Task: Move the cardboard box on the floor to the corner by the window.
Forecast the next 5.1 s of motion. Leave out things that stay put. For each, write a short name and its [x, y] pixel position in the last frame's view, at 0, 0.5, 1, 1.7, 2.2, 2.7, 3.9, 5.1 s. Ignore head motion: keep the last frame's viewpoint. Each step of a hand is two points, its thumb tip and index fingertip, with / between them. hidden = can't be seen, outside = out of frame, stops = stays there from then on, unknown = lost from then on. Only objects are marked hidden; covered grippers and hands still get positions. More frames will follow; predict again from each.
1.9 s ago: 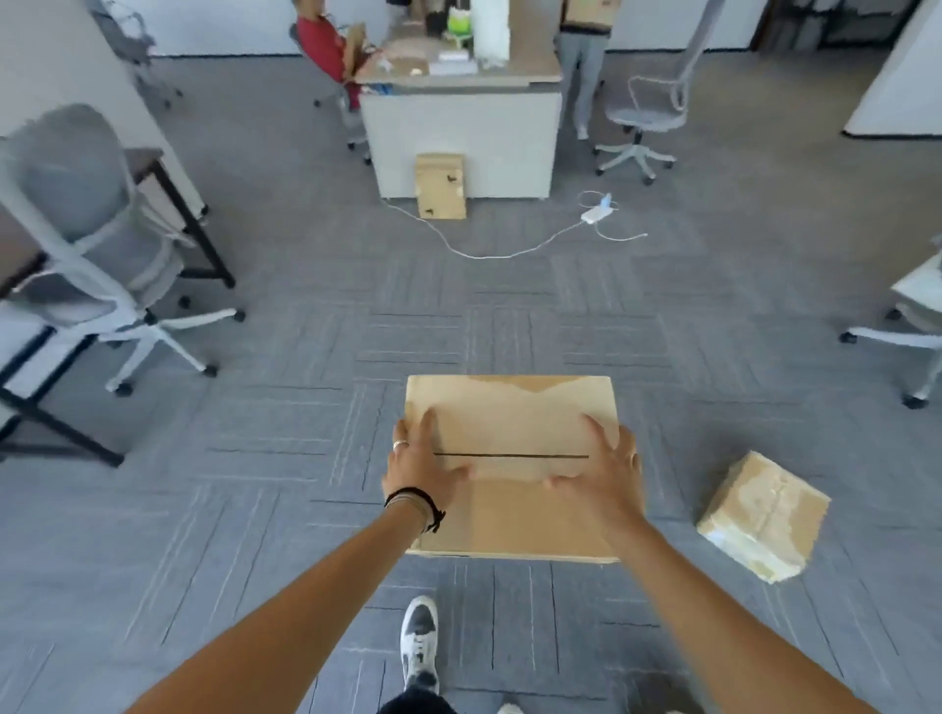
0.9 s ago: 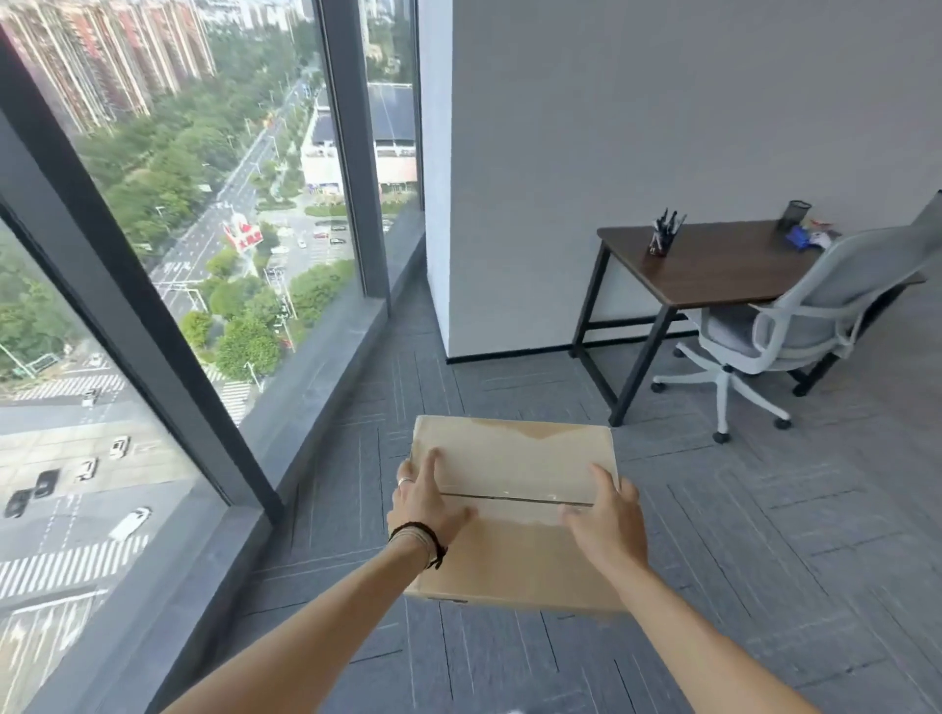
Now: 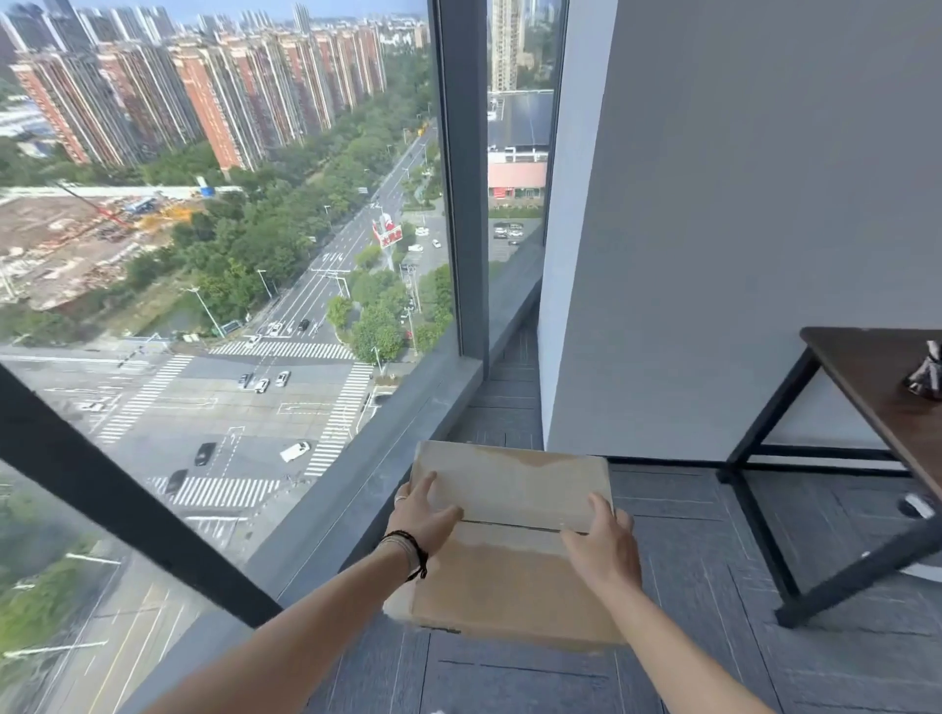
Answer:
cardboard box with a dark seam: [509, 539] [486, 388] [482, 349] [493, 394] [504, 413] [512, 393] [511, 323] hidden
left hand: [458, 512]/[437, 472] [448, 370]/[436, 363] [451, 330]/[444, 328] [468, 374]/[466, 375] [485, 393]/[483, 396] [493, 368]/[492, 373] [440, 303]/[431, 304] [458, 661]/[445, 685]
right hand: [564, 528]/[589, 498] [528, 380]/[540, 361] [515, 339]/[523, 330] [520, 385]/[524, 379] [527, 406]/[533, 401] [525, 381]/[532, 375] [455, 300]/[440, 291] [438, 619]/[414, 650]

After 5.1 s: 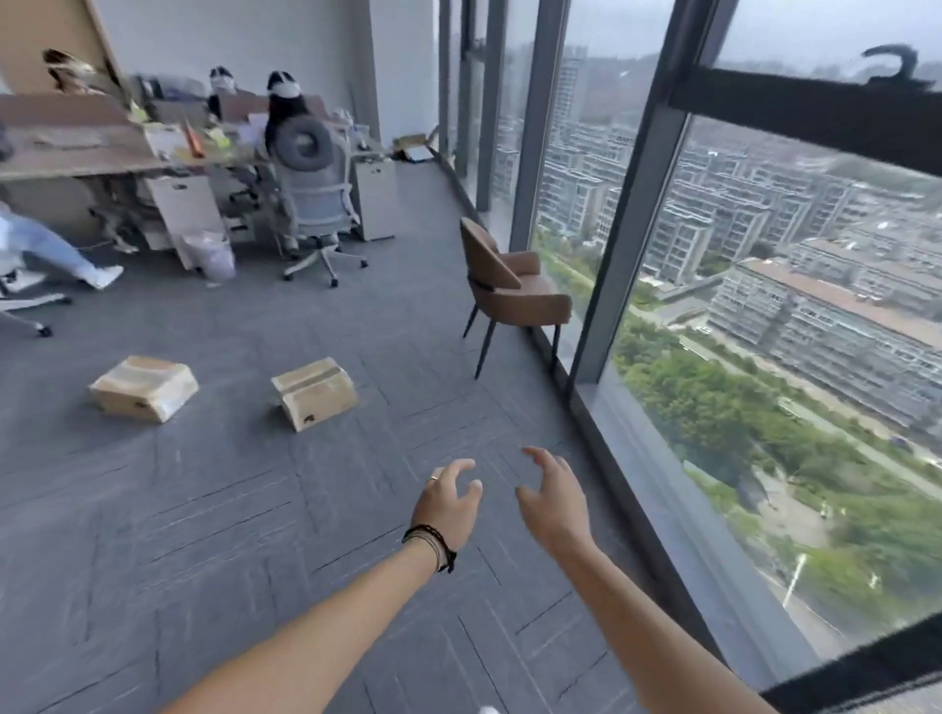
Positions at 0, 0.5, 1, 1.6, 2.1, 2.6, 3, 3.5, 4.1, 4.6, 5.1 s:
cardboard box with a torn corrugated strip: [313, 393] [313, 393] [313, 393] [313, 393] [313, 393] [313, 393] [290, 392] [281, 376] [213, 291] [150, 271] [138, 349]
left hand: [476, 482]/[475, 466] [383, 442]/[377, 429] [308, 372]/[304, 367] [273, 323]/[268, 319] [276, 342]/[268, 341] [265, 373]/[246, 374] [269, 384]/[247, 382] [261, 370]/[237, 367] [195, 281]/[152, 281] [140, 265]/[83, 278] [149, 330]/[106, 351]
right hand: [524, 493]/[522, 452] [431, 439]/[423, 411] [351, 362]/[343, 344] [315, 317]/[308, 305] [311, 333]/[307, 328] [297, 366]/[301, 356] [294, 379]/[303, 363] [285, 363]/[294, 345] [224, 274]/[221, 253] [159, 253]/[130, 227] [137, 314]/[59, 291]

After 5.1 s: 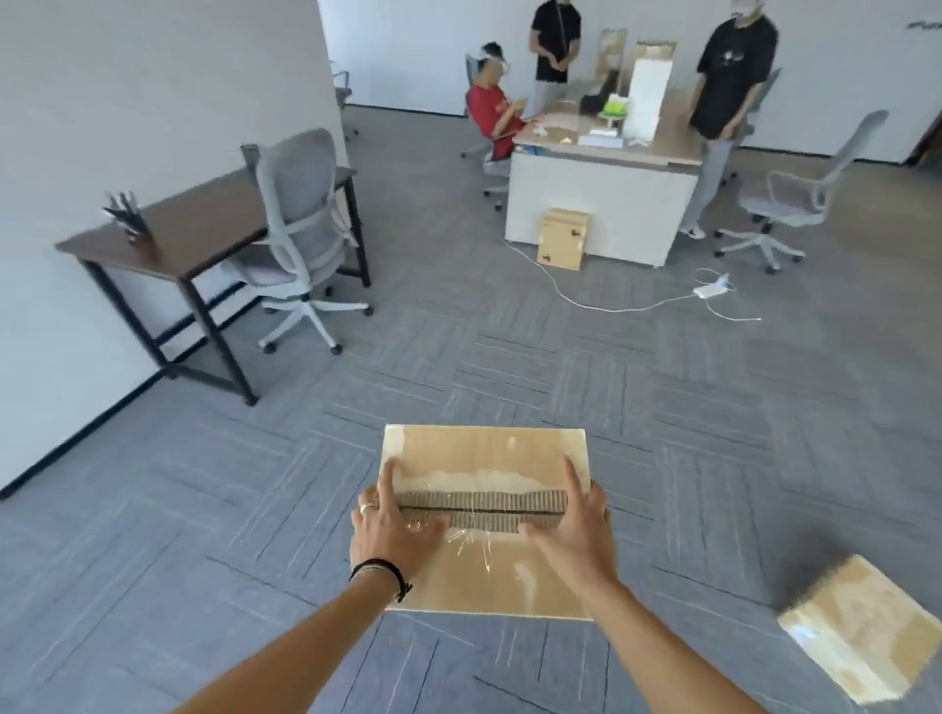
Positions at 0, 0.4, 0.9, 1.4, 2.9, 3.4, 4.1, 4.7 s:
cardboard box with a torn corrugated strip: [486, 518] [250, 520] [27, 505] outside outside outside outside outside
left hand: [445, 516]/[392, 455] [128, 533]/[38, 502] outside outside outside outside outside outside
right hand: [516, 525]/[564, 452] [214, 516]/[262, 434] outside/[30, 404] outside outside outside outside outside

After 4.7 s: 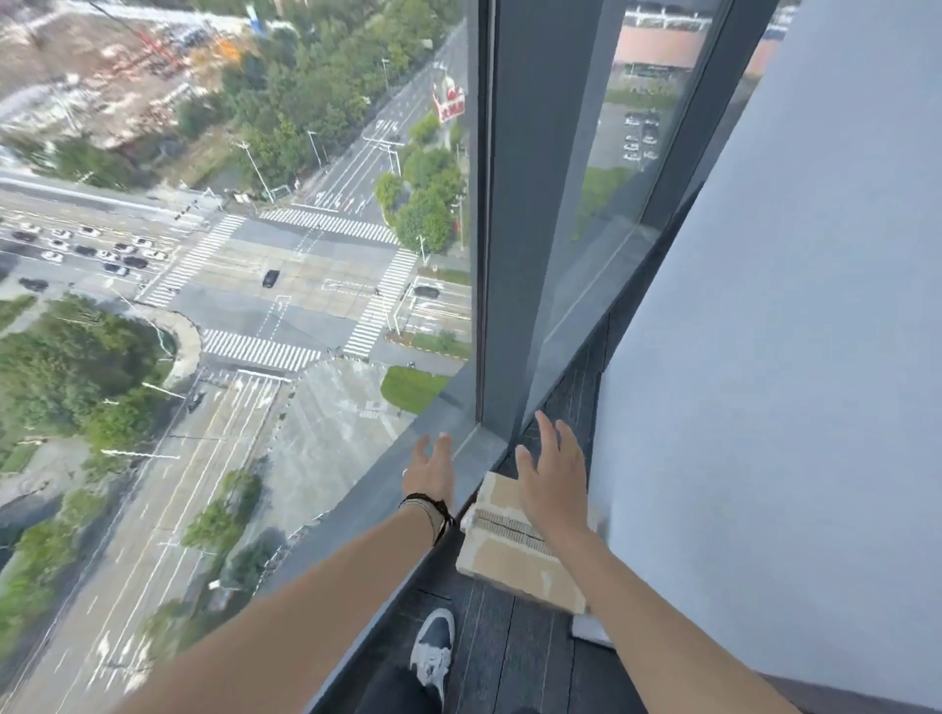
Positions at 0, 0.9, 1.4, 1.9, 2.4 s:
left hand: [443, 433]/[428, 432] [125, 660]/[119, 665] outside outside outside
right hand: [524, 446]/[539, 413] [212, 569]/[179, 526] outside outside outside

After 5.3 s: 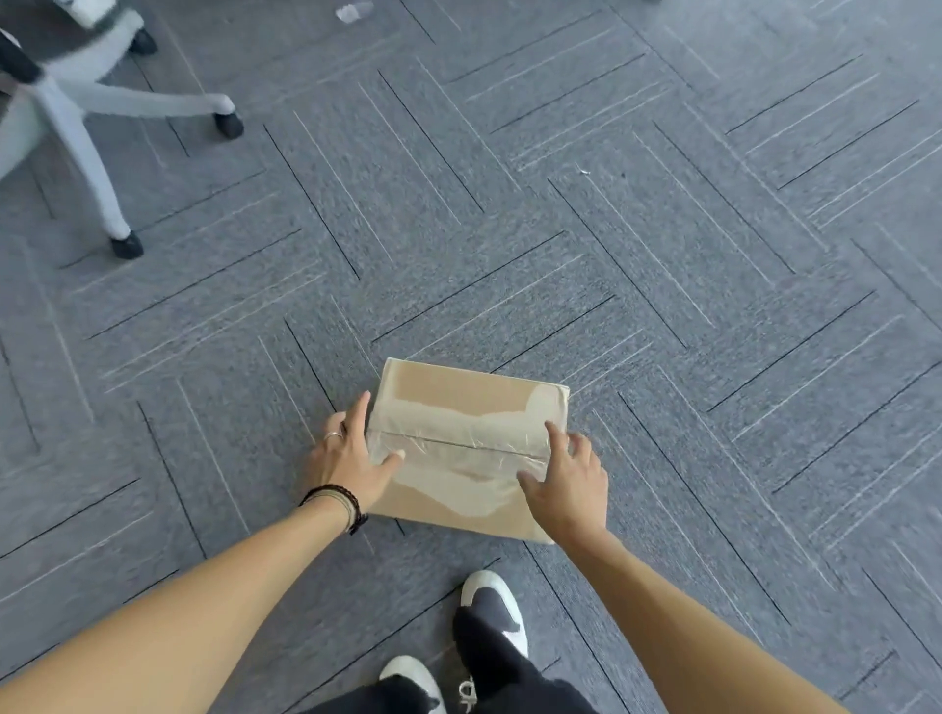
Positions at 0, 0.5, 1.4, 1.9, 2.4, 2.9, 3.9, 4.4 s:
cardboard box with wide pale tape: [464, 448] [472, 458] outside hidden hidden hidden hidden hidden
left hand: [401, 453]/[364, 395] [426, 449]/[375, 395] unknown

